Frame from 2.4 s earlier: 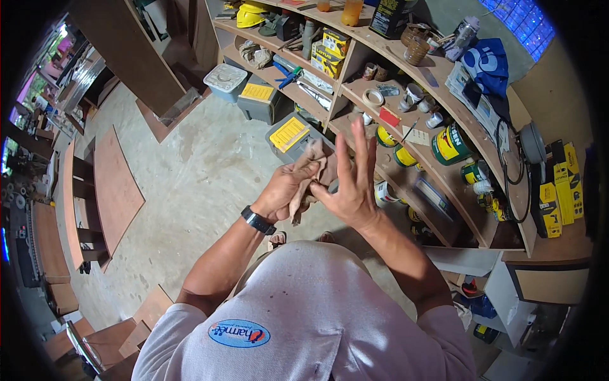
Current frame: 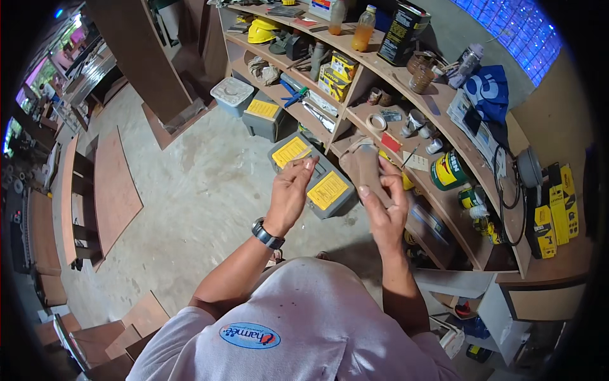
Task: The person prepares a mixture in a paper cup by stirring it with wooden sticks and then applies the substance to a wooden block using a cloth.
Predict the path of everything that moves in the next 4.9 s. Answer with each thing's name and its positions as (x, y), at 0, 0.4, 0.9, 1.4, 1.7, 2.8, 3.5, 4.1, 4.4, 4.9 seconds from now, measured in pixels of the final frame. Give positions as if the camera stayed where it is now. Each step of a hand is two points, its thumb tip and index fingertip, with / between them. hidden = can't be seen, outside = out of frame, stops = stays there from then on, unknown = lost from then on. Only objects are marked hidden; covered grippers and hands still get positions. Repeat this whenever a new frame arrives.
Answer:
brown stained cloth: (364, 168) (321, 191) (340, 176) (319, 211) (309, 215) (320, 191) (338, 178) (311, 167) (319, 170) (335, 171)
left hand: (310, 164)/(315, 160) (314, 169)/(295, 136) (309, 185)/(258, 148) (308, 191)/(304, 150) (305, 186)/(287, 135) (300, 202)/(316, 179) (305, 214)/(330, 184) (302, 221)/(321, 205) (301, 215)/(317, 199) (302, 227)/(321, 204)
right hand: (357, 188)/(368, 179) (316, 169)/(310, 164) (350, 149)/(350, 141) (305, 183)/(308, 187) (300, 194)/(301, 190) (311, 165)/(307, 165) (344, 160)/(346, 156) (309, 175)/(312, 158) (311, 164)/(308, 157) (343, 162)/(332, 155)

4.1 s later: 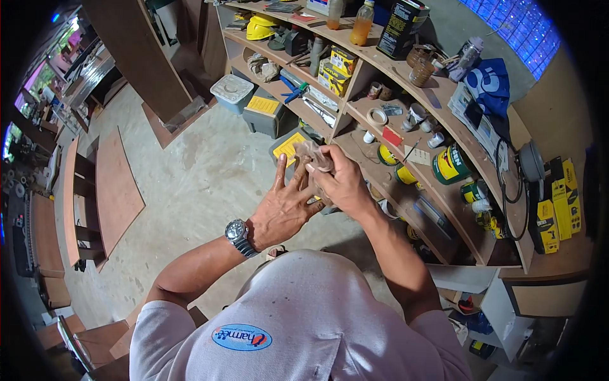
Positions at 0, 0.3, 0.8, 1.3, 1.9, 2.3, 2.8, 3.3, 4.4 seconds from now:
brown stained cloth: (315, 162) (323, 165) (339, 165) (358, 142) (316, 163) (316, 159) (285, 178) (305, 186) (357, 155)
left hand: (306, 217)/(325, 200) (304, 210)/(320, 194) (306, 223)/(325, 199) (307, 227)/(321, 208) (313, 216)/(323, 202) (308, 217)/(320, 206) (304, 230)/(302, 221) (312, 211)/(323, 208) (355, 178)/(339, 146)
right hand: (312, 169)/(315, 153) (314, 158)/(312, 152) (347, 156)/(336, 150) (359, 144)/(348, 149) (314, 155)/(313, 157) (318, 158)/(319, 156) (289, 180)/(296, 180) (306, 192)/(306, 187) (355, 161)/(344, 150)

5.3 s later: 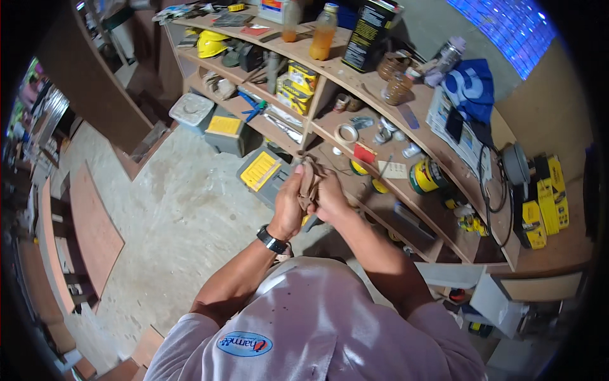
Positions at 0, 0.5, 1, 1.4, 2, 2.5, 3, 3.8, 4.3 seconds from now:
brown stained cloth: (308, 183) (276, 182) (300, 174) (301, 174) (320, 154) (326, 156) (309, 188) (266, 239) (264, 276)
small open white tin: (383, 136) (383, 136) (383, 136) (383, 136) (383, 136) (383, 136) (383, 136) (381, 136) (374, 115)
left hand: (292, 171)/(312, 173) (274, 162)/(291, 169) (294, 149)/(309, 158) (293, 149)/(309, 151) (322, 154)/(334, 164) (337, 174)/(336, 159) (303, 166)/(321, 169) (248, 232)/(257, 226) (244, 271)/(250, 264)
right hand: (308, 160)/(295, 168) (280, 178)/(279, 175) (301, 158)/(292, 162) (306, 179)/(307, 168) (329, 152)/(315, 147) (337, 145)/(326, 145) (300, 197)/(307, 167) (374, 142)/(382, 139) (364, 117)/(368, 122)

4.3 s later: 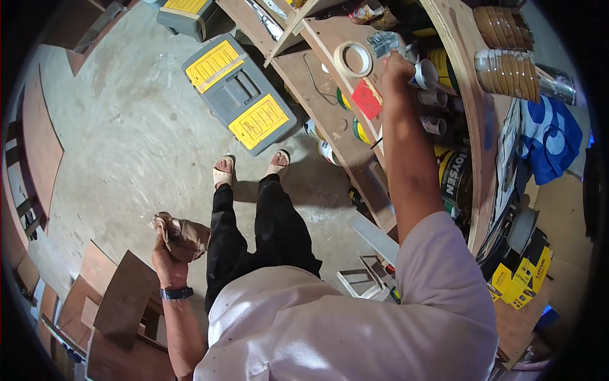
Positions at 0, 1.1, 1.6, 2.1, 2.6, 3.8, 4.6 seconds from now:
brown stained cloth: (183, 236) (213, 134) (236, 158) (243, 164) (298, 81) hidden hidden
paper cup of brown mixture with wooden sticks: hidden hidden hidden hidden hidden (522, 60) (574, 203)
left hand: (159, 229)/(167, 218) (219, 147)/(242, 144) (239, 143)/(252, 151) (243, 159)/(246, 154) (167, 212)/(171, 210) (432, 12)/outside (212, 120)/(203, 93)
right hand: (391, 49)/(392, 57) (227, 207)/(242, 157) (230, 202)/(232, 192) (247, 174)/(248, 162) (296, 95)/(298, 92) (477, 46)/(499, 51) (525, 167)/(548, 151)

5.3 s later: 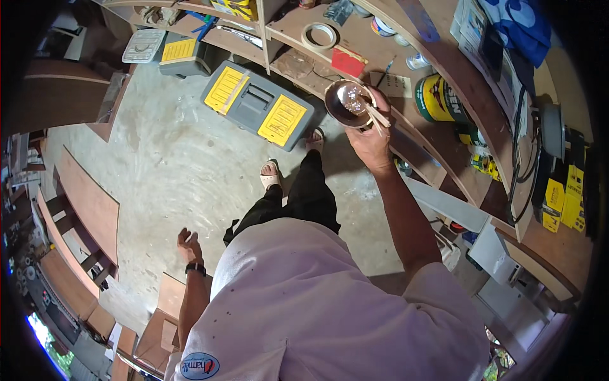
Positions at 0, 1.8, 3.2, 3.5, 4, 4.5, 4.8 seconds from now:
paper cup of brown mixture with wooden sticks: (350, 104) (330, 60) (382, 185) (369, 185) (352, 192) (370, 212) (380, 214)
large green and yellow Boysen paint can: (439, 99) (439, 99) (438, 91) stops
left hand: (195, 232)/(185, 227) (194, 237)/(183, 232) (382, 199)/(375, 172) (373, 201)/(361, 172) (357, 207)/(344, 180) (385, 220)/(358, 198) (395, 221)/(367, 201)
right hand: (340, 119)/(366, 89) (314, 78)/(338, 52) (469, 89)/(475, 81) (468, 81)/(475, 74) (463, 89)/(472, 78) (458, 88)/(467, 74) (457, 90)/(470, 74)

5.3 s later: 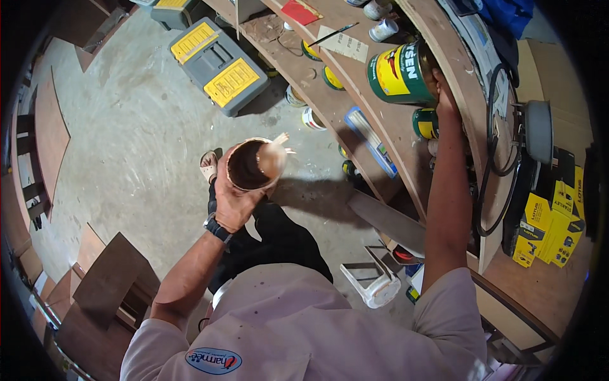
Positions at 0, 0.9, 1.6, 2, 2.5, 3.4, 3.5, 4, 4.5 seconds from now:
paper cup of brown mixture with wooden sticks: (254, 166) (229, 118) (211, 91) (215, 98) (240, 128) (266, 143) (269, 147) (262, 155) (252, 140)
large green and yellow Boysen paint can: (403, 74) (418, 79) (419, 78) (415, 75) (412, 71) (404, 72) (406, 71) (405, 78) (411, 78)
left hand: (277, 185)/(243, 145) (246, 131)/(220, 103) (235, 107)/(201, 71) (237, 116)/(202, 78) (259, 141)/(227, 115) (285, 159)/(255, 128) (287, 162)/(258, 132) (278, 172)/(252, 141) (266, 152)/(244, 130)
right hand: (427, 63)/(443, 55) (443, 81)/(451, 75) (444, 86)/(449, 78) (442, 81)/(444, 74) (447, 84)/(452, 73) (442, 65)/(450, 58) (443, 68)/(450, 61) (441, 77)/(447, 68) (450, 89)/(452, 73)

